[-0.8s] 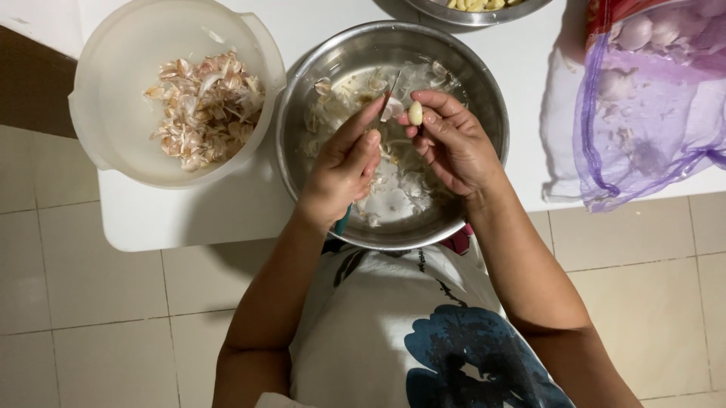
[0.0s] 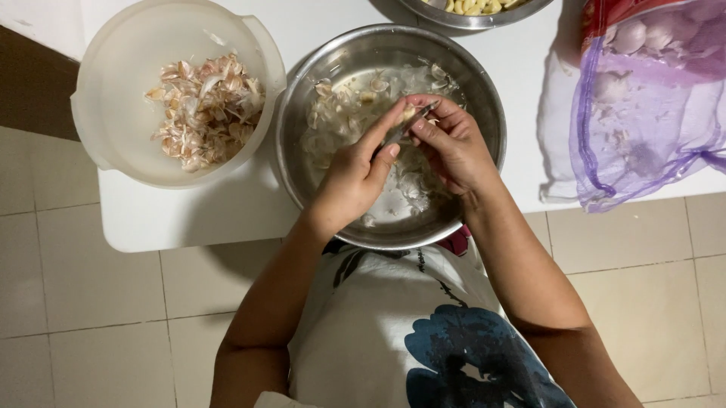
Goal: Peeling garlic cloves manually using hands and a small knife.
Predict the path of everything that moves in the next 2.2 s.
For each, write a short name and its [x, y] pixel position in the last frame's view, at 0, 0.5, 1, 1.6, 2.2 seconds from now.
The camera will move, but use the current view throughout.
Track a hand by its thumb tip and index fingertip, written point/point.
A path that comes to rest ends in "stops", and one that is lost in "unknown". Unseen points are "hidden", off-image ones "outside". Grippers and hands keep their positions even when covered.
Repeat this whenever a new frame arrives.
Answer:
small knife: [403, 127] [362, 106] [170, 67] [283, 85] [399, 131]
left hand: [393, 148]/[401, 103] [351, 124]/[367, 90] [169, 91]/[176, 76] [299, 109]/[288, 70] [388, 149]/[403, 106]
right hand: [414, 120]/[411, 100] [419, 114]/[411, 91] outside [429, 88]/[415, 71] [413, 114]/[404, 94]

